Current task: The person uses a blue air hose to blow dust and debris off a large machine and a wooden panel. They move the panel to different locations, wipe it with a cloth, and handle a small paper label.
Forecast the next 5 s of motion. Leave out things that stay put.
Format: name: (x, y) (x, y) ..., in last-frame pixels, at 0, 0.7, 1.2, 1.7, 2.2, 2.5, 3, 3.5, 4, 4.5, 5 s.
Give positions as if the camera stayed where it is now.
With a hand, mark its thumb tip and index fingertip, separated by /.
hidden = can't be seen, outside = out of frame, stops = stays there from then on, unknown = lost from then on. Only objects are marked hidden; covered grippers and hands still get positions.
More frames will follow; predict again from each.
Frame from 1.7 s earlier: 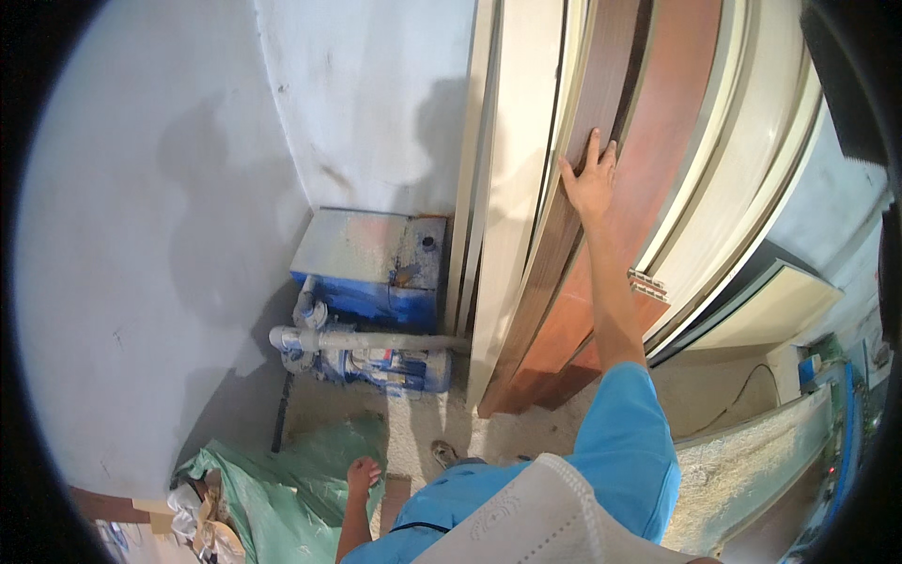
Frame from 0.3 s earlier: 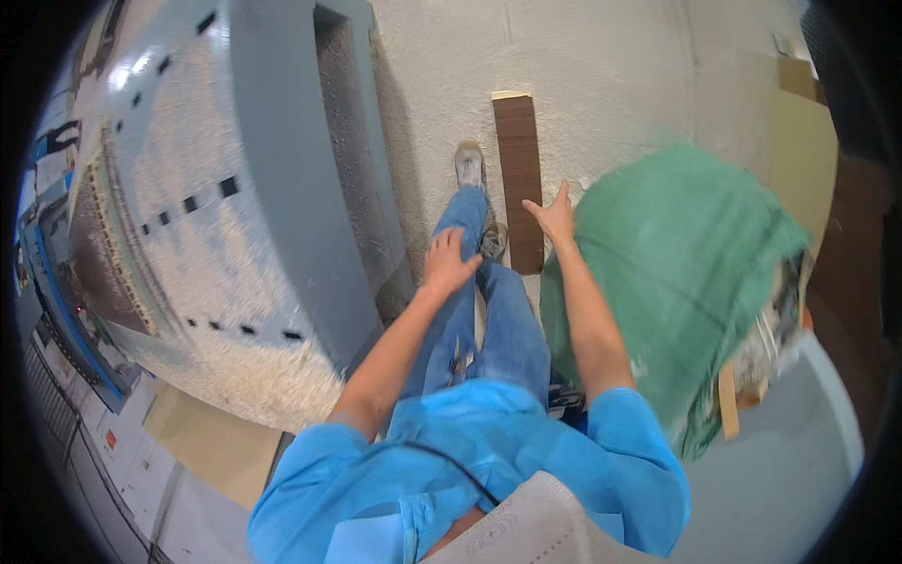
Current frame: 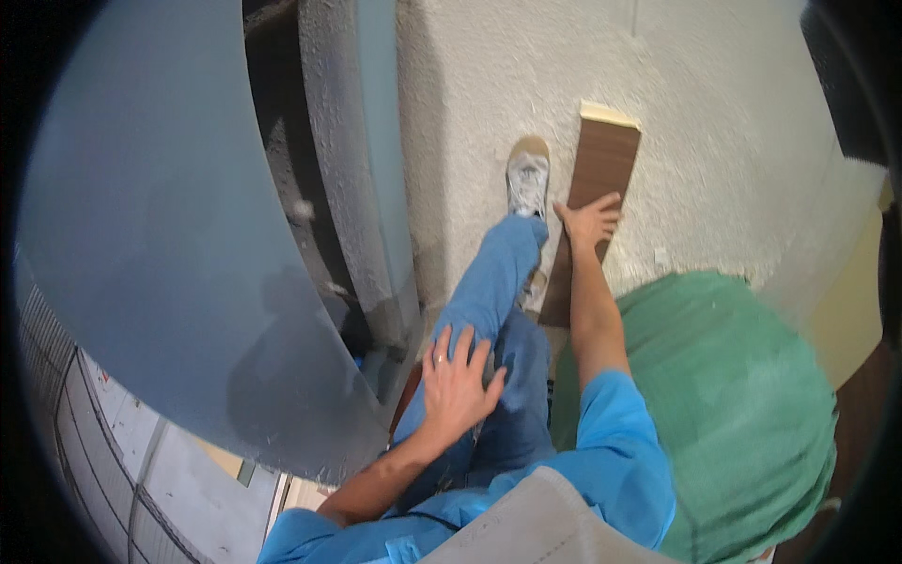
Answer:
short dark brown hollow-core panel: (592, 211) (670, 104) hidden hidden hidden hidden hidden hidden hidden hidden hidden
left hand: (499, 373)/(485, 343) (559, 259)/(524, 202) unknown
right hand: (562, 207)/(621, 199) (663, 113)/(759, 79) unknown

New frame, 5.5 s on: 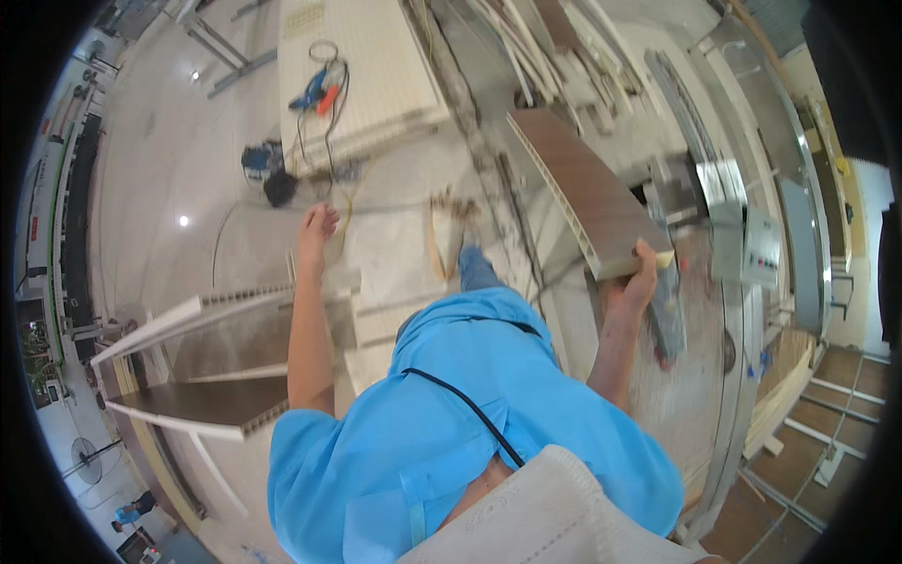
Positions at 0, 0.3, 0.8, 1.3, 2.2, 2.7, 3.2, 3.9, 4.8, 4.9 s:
short dark brown hollow-core panel: (586, 190) (594, 70) outside (594, 3) (547, 30) (551, 41) (548, 36) hidden hidden hidden
left hand: (320, 217)/(331, 218) (358, 249)/(364, 255) (392, 78)/(397, 84) (418, 127)/(417, 138) (495, 105)/(493, 117) (531, 84)/(531, 91) (501, 153)/(502, 158) (460, 334)/(452, 315) (517, 455)/(520, 436) (476, 506)/(482, 490)
right hand: (643, 247)/(641, 239) (635, 125)/(635, 128) (641, 29)/(643, 36) (619, 33)/(617, 35) (568, 71)/(566, 78) (585, 93)/(585, 98) (583, 112)/(587, 118) (373, 297)/(364, 302) (355, 549)/(355, 545) (320, 515)/(322, 510)

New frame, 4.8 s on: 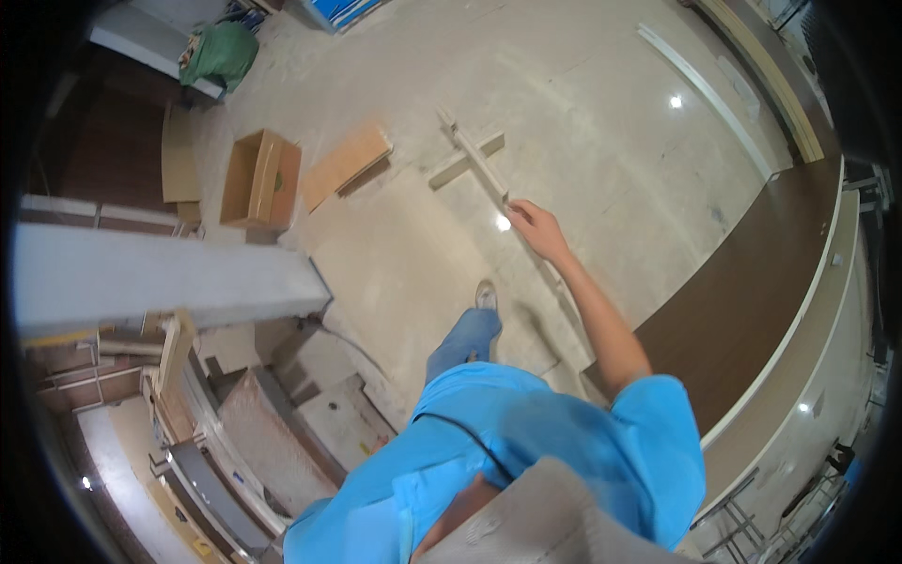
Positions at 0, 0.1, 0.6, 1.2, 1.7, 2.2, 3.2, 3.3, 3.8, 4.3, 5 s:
left hand: (385, 419)/(394, 428) (389, 339)/(393, 350) (537, 68)/(536, 77) (547, 55)/(550, 69) outside/(604, 1) outside outside outside outside outside outside
right hand: (515, 224)/(516, 216) (582, 228)/(580, 230) (633, 275)/(628, 280) outside (685, 95)/(682, 97) outside outside outside outside outside outside

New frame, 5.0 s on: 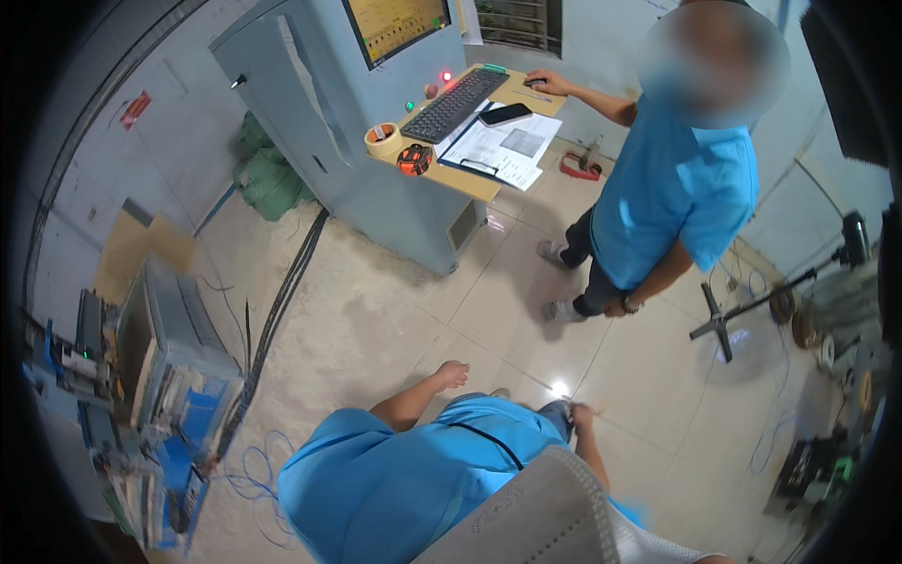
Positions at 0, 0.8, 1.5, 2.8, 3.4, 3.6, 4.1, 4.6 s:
blue air blow gun with hose: (302, 509) (302, 509) (302, 509) (302, 509) (302, 509) (302, 509) (317, 511) (252, 454)
left hand: (469, 364)/(467, 370) (520, 441)/(522, 445) (536, 427)/(534, 430) (430, 497)/(445, 491) (331, 502)/(333, 506) (323, 517)/(327, 518) (323, 520)/(328, 520) (331, 515)/(338, 515)
right hand: (567, 408)/(569, 408) (616, 357)/(616, 361) (592, 378)/(591, 385) (354, 410)/(358, 409) (310, 483)/(308, 483) (303, 495)/(301, 499) (320, 499)/(321, 498) (264, 448)/(270, 456)

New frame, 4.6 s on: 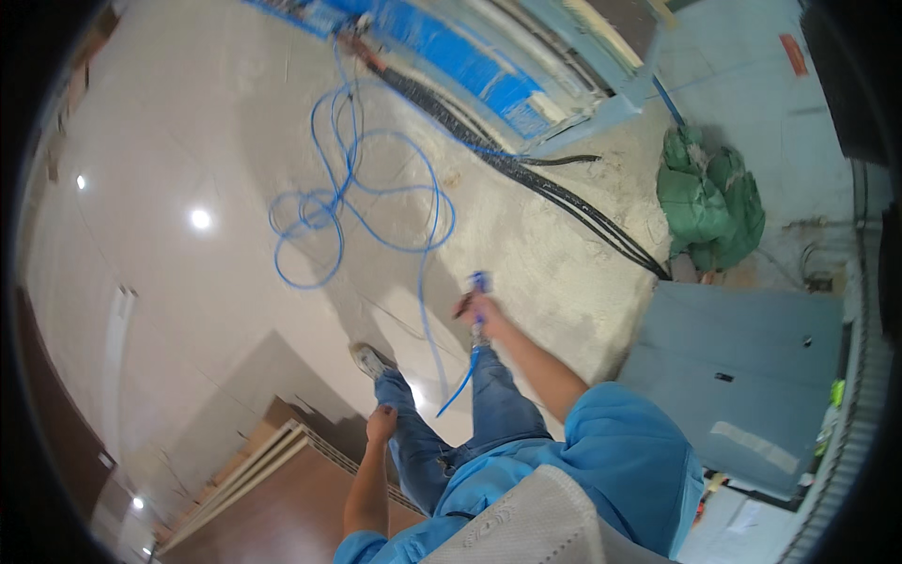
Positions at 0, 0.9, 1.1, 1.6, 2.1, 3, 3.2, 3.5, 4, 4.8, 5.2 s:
blue air blow gun with hose: (478, 290) (641, 85) (630, 71) (615, 50) (663, 72) outside outside outside outside outside outside
left hand: (392, 409)/(387, 407) (477, 346)/(468, 347) (462, 365)/(457, 365) (468, 417)/(468, 418) (461, 384)/(459, 385) (325, 404)/(330, 404) (268, 367)/(274, 366) (258, 345)/(270, 344) (179, 221)/(189, 231) (89, 180)/(95, 184) (115, 144)/(120, 152)
right hand: (474, 288)/(464, 302) (622, 75)/(614, 85) (612, 61)/(603, 70) (595, 39)/(588, 52) (645, 67)/(634, 67) outside outside outside outside outside outside

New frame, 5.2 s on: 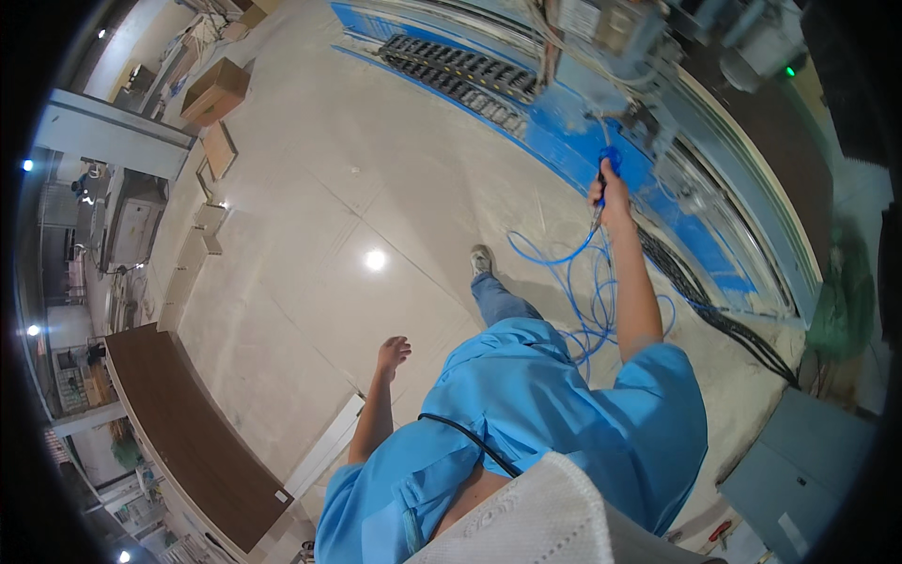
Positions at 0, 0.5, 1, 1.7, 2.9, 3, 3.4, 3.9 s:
blue air blow gun with hose: (607, 166) (514, 73) (463, 28) (581, 39) (506, 225) (567, 277) (642, 219) (759, 354)
left hand: (401, 338)/(406, 340) (360, 280)/(368, 282) (310, 197)/(316, 202) (329, 117)/(333, 125) (299, 173)/(302, 181) (296, 173)/(299, 179) (372, 186)/(375, 191) (417, 245)/(416, 249)
right hand: (608, 157)/(603, 177) (513, 65)/(509, 81) (463, 17)/(475, 35) (594, 36)/(574, 41) (525, 212)/(506, 227) (584, 267)/(556, 266) (661, 227)/(633, 240) (765, 353)/(747, 349)

